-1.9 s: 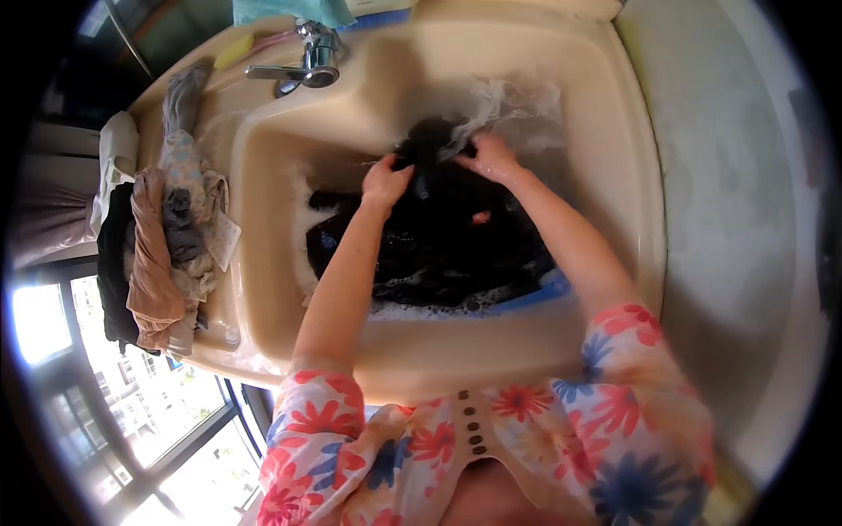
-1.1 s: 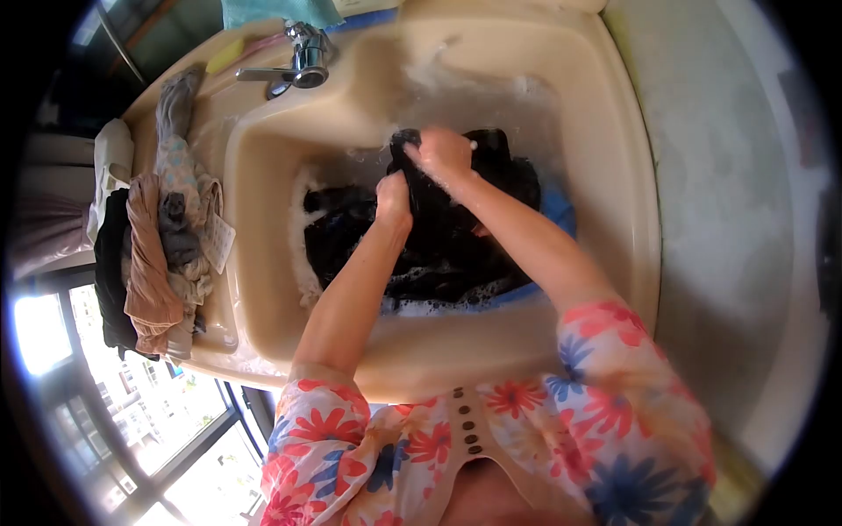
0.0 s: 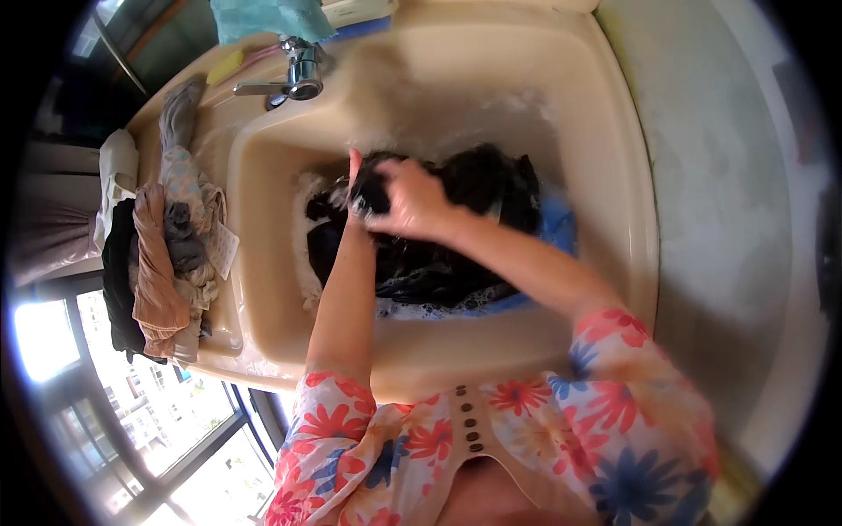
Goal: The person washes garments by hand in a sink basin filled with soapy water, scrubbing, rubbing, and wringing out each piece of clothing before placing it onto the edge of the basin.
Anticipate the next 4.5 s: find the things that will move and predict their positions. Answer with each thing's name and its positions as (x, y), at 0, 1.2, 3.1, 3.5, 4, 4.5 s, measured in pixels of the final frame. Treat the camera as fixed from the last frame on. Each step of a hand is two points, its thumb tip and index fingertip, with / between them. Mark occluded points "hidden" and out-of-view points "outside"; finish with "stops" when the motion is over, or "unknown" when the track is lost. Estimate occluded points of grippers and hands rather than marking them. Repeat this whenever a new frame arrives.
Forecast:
black shirt with rainbow print: (454, 188) (438, 189) (446, 197) (430, 194) (435, 208) (423, 208)
left hand: (351, 155)/(396, 155) (369, 169)/(370, 163) (373, 162)/(385, 158) (404, 176)/(384, 159) (370, 176)/(390, 158) (387, 162)/(403, 164)
right hand: (371, 220)/(386, 191) (490, 140)/(497, 130) (378, 147)/(398, 148) (450, 193)/(446, 176) (350, 239)/(364, 211) (399, 154)/(411, 155)

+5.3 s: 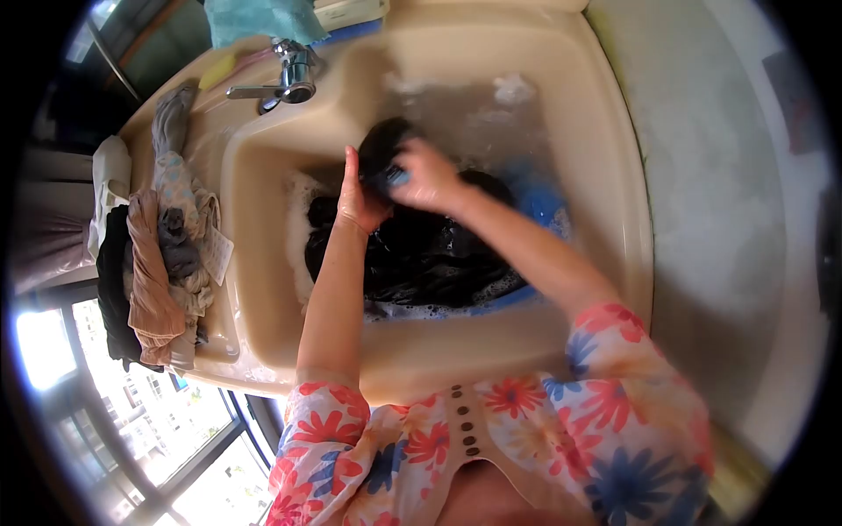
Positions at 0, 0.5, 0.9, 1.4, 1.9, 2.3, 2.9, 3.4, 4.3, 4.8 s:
black shirt with rainbow print: (408, 204) (420, 167) (428, 192) (402, 196) (435, 195) (431, 179) (405, 131) (439, 187) (441, 180) (431, 178)
left hand: (351, 151)/(384, 152) (334, 158)/(344, 161) (355, 173)/(385, 160) (364, 186)/(357, 174) (379, 162)/(405, 160) (377, 190)/(364, 176) (276, 171)/(271, 152) (339, 235)/(354, 209) (391, 227)/(388, 216) unknown
right hand: (391, 187)/(394, 167) (492, 97)/(505, 99) (360, 218)/(373, 206) (461, 139)/(471, 139) (376, 207)/(386, 193) (471, 121)/(486, 114) outside (533, 139)/(520, 126) (489, 186)/(488, 186) unknown

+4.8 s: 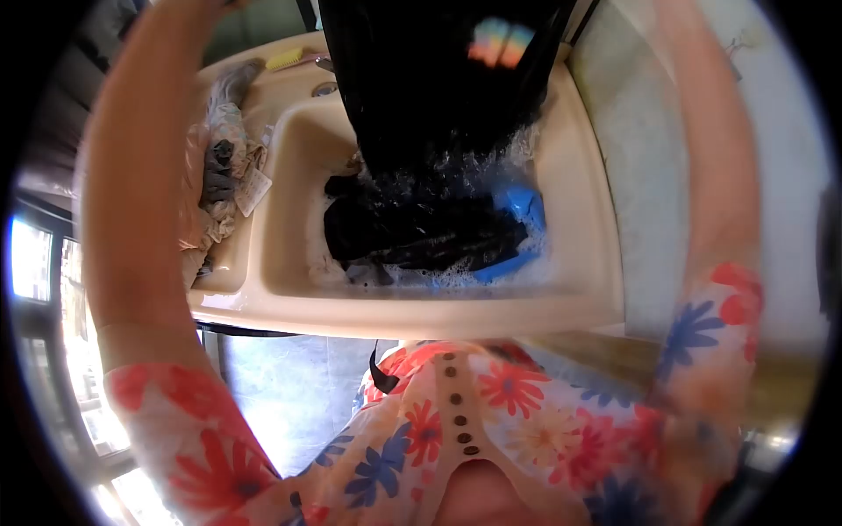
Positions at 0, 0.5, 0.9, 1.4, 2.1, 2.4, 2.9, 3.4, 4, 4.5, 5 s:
black shirt with rainbow print: (445, 156) (443, 102) (443, 177) (447, 169) (447, 165) (444, 163) (442, 168) (438, 188) (428, 172) (414, 179) (430, 165)

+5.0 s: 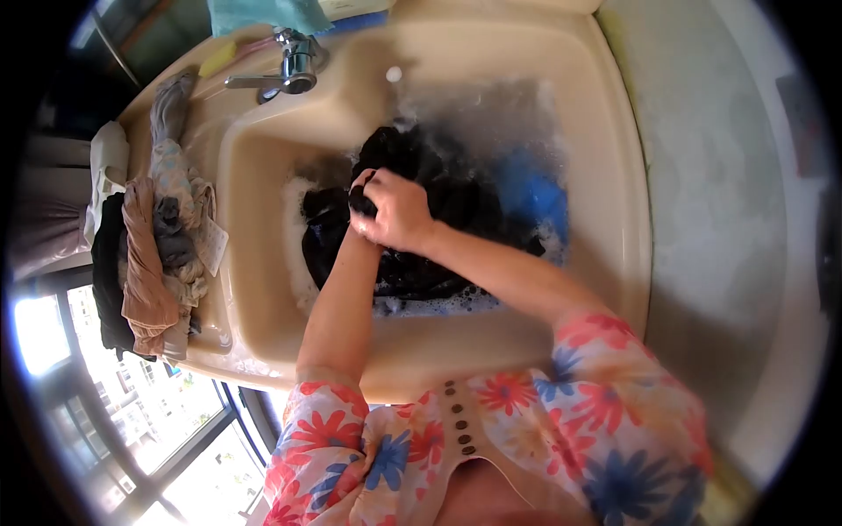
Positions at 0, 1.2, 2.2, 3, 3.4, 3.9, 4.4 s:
black shirt with rainbow print: (414, 178) (421, 175) (468, 138) (443, 150) (442, 164) (431, 140) (408, 95)
left hand: (364, 180)/(376, 171) (380, 136)/(374, 129) (400, 170)/(396, 162) (379, 164)/(386, 149) (396, 176)/(398, 169) unknown
right hand: (374, 177)/(386, 163) (461, 145)/(473, 135) (506, 83)/(500, 80) (478, 113)/(491, 112) (482, 143)/(489, 138) unknown

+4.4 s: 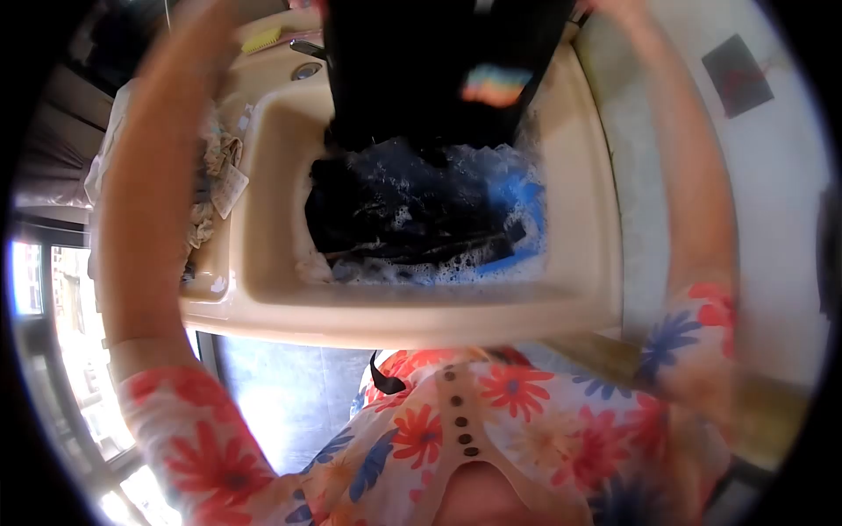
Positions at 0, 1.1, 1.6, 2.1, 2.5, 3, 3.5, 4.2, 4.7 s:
black shirt with rainbow print: (437, 72) (465, 127) (448, 141) outside (462, 80) (446, 35) outside (440, 95) (466, 133)
left hand: (347, 33)/(361, 31) (404, 127)/(407, 129) (416, 154)/(413, 149) (382, 175)/(382, 167) (388, 176)/(387, 167) (407, 178)/(378, 130) (446, 81)/(409, 49) (418, 84)/(408, 58) (382, 80)/(455, 82)
right hand: (558, 15)/(551, 10) (523, 103)/(509, 103) (462, 166)/(462, 152) unknown

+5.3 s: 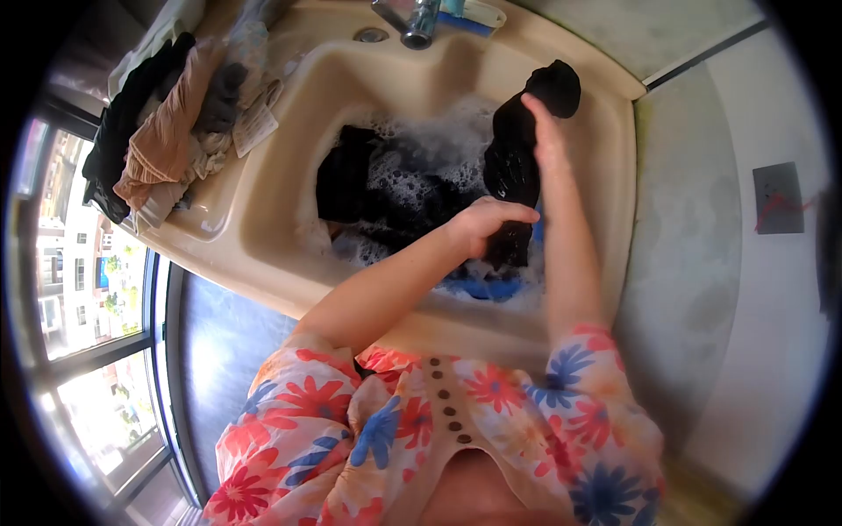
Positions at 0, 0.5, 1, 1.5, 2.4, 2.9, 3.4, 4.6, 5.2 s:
black shirt with rainbow print: (517, 155) (534, 180) (518, 158) (487, 155) (474, 138) (483, 168) (461, 179) (181, 48) (167, 64)
plain black garment: (401, 208) (401, 208) (401, 208) (401, 208) (401, 208) (401, 208) (401, 208) (419, 197) (451, 202)
left hand: (533, 216)/(535, 217) (523, 244)/(524, 238) (491, 191)/(505, 205) (421, 199)/(428, 165) (376, 100)/(392, 98) (556, 241)/(557, 236) (485, 254)/(495, 246) (171, 92)/(174, 69) (439, 168)/(434, 160)
right hand: (525, 98)/(526, 97) (567, 99)/(552, 103) (612, 127)/(579, 103) (530, 104)/(533, 104) (523, 141)/(544, 129) (488, 109)/(485, 108) (451, 128)/(454, 127) (493, 152)/(487, 143) (485, 169)/(487, 162)

